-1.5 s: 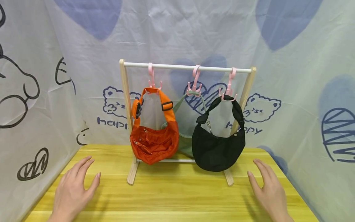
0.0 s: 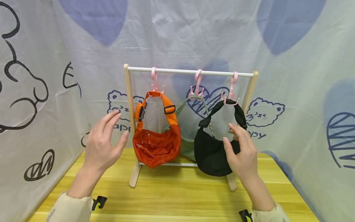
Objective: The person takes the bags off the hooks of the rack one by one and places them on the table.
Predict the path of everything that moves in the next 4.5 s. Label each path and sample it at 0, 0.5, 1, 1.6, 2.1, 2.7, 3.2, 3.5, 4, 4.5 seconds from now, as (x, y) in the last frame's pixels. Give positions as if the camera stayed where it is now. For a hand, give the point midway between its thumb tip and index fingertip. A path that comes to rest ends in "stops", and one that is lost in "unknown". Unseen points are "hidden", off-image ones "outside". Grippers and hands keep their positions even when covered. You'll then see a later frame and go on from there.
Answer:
left hand: (126, 122) (133, 106) (144, 91) (153, 78) (155, 75) stops
right hand: (223, 131) (209, 120) (191, 109) (175, 98) (168, 95) (163, 96) stops

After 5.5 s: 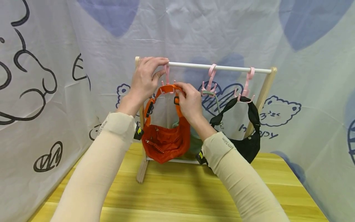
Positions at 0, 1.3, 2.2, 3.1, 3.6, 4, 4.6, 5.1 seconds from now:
right hand: (174, 88) (174, 84) (171, 82) (169, 82) (169, 82) (169, 82) (170, 82) (171, 84)

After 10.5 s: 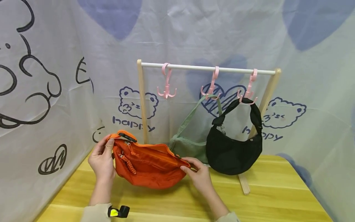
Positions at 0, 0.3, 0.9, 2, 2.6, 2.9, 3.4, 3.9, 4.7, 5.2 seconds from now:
orange waist bag: (149, 164) (147, 168) (131, 172) (111, 175) (111, 178) stops
left hand: (113, 134) (110, 137) (95, 141) (88, 147) (92, 155) (91, 157) (93, 155) (98, 156) (121, 152) (142, 143)
right hand: (180, 160) (179, 160) (167, 159) (145, 161) (145, 165) (144, 166) (145, 165) (149, 165) (166, 160) (186, 149)

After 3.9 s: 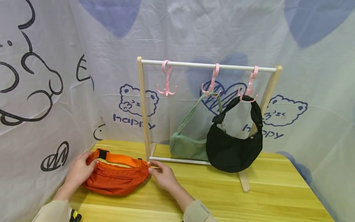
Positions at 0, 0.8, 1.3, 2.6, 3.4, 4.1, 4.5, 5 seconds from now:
left hand: (99, 153) (122, 149) (142, 141) (189, 104) (201, 96) (202, 97) (201, 95) (201, 93)
right hand: (150, 162) (166, 157) (186, 147) (220, 81) (213, 71) stops

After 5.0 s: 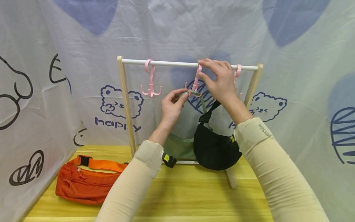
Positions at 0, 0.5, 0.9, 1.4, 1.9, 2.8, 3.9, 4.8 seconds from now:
left hand: (186, 93) (187, 91) (187, 89) (188, 88) (189, 87) (193, 85) (195, 86) (190, 89)

